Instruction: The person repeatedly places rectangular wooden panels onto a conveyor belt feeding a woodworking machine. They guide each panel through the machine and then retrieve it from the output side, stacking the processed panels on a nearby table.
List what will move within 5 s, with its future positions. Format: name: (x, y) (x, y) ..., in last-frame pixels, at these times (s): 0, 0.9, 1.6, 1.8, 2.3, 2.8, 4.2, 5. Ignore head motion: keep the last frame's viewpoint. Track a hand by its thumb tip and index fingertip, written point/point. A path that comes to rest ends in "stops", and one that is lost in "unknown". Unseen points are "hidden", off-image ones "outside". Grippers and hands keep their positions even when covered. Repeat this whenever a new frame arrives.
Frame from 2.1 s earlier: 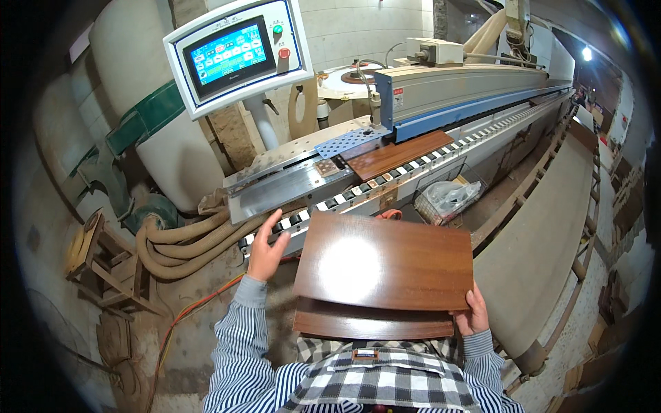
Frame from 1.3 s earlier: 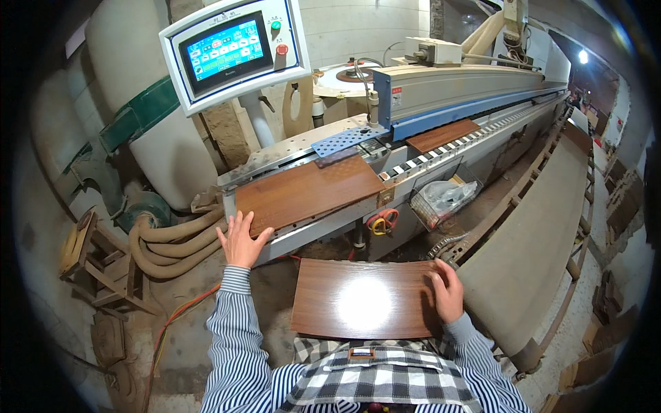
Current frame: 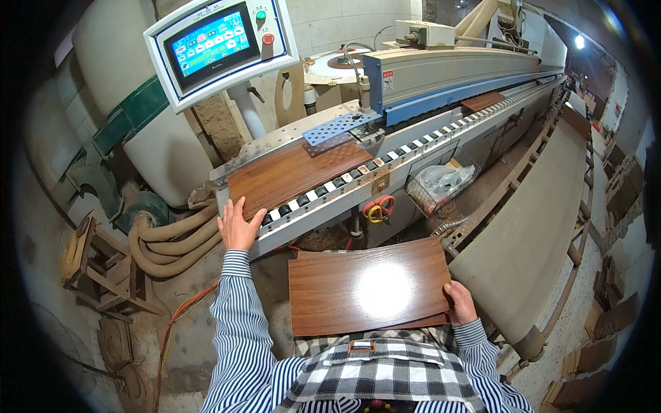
brown wood-grain panel: (297, 172) (303, 170) (317, 167) (334, 161) (532, 85) stops
brown wood-grain panel: (370, 288) (374, 286) (375, 286) (375, 286) (381, 284) (355, 228) (300, 173) (300, 173)
left hand: (263, 211)/(240, 200) (250, 218)/(238, 204) (266, 210)/(250, 194) (287, 199)/(270, 182) (295, 190)/(285, 169) (287, 260)/(274, 223) (263, 211)/(238, 198) (260, 213)/(237, 199)

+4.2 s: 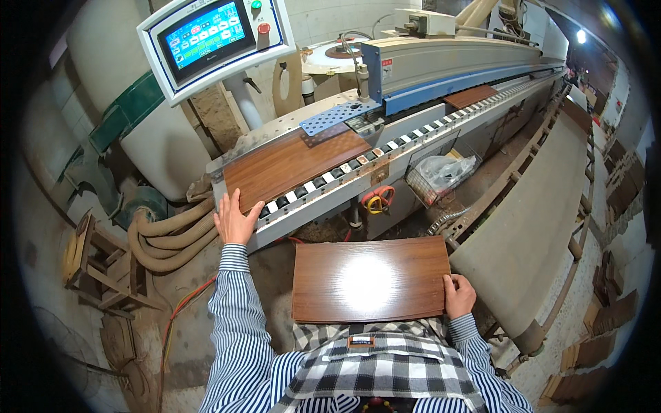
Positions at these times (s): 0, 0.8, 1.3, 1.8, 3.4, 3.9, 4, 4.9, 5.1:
brown wood-grain panel: (295, 165) (296, 166) (300, 166) (307, 161) (480, 94) stops
brown wood-grain panel: (371, 281) (370, 277) (370, 277) (372, 276) (376, 242) (313, 196) (307, 183) (300, 165) (299, 166)
brown wood-grain panel: hidden hidden hidden hidden (364, 298) (364, 298) (364, 298) (371, 280) (373, 278)
left hand: (260, 204)/(235, 191) (257, 206)/(234, 193) (248, 210)/(232, 194) (246, 211)/(232, 194) (278, 219)/(267, 195) (265, 239)/(249, 215) (263, 227)/(244, 207) (264, 202)/(240, 190) (263, 203)/(239, 191)
right hand: (448, 278)/(452, 279) (443, 282)/(437, 276) (442, 282)/(438, 275) (442, 283)/(437, 277) (461, 277)/(455, 257) (411, 214)/(396, 205) (418, 236)/(412, 223) (444, 277)/(451, 279) (448, 275)/(450, 279)

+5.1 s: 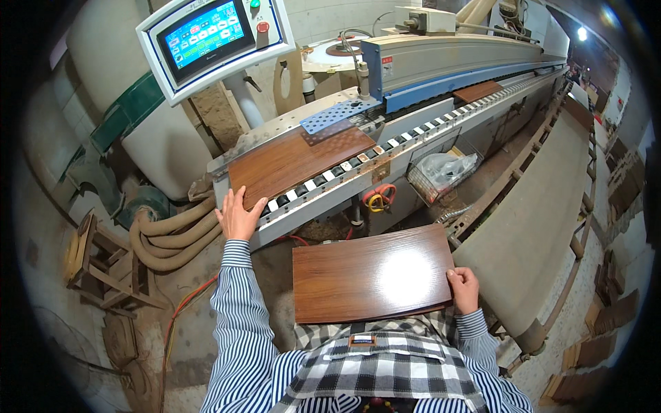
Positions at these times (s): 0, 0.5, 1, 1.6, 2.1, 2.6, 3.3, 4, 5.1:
brown wood-grain panel: (301, 163) (301, 163) (302, 163) (303, 162) (336, 149) (375, 133) stops
brown wood-grain panel: (374, 276) (371, 275) (373, 275) (376, 273) (377, 272) (382, 271) (317, 196) (298, 165) (297, 164)
right hand: (450, 273)/(451, 277) (444, 276)/(436, 275) (442, 277)/(436, 274) (441, 278)/(436, 275) (442, 279)/(437, 275) (451, 283)/(445, 265) (412, 213)/(397, 204) (443, 286)/(453, 276) (442, 277)/(436, 276)

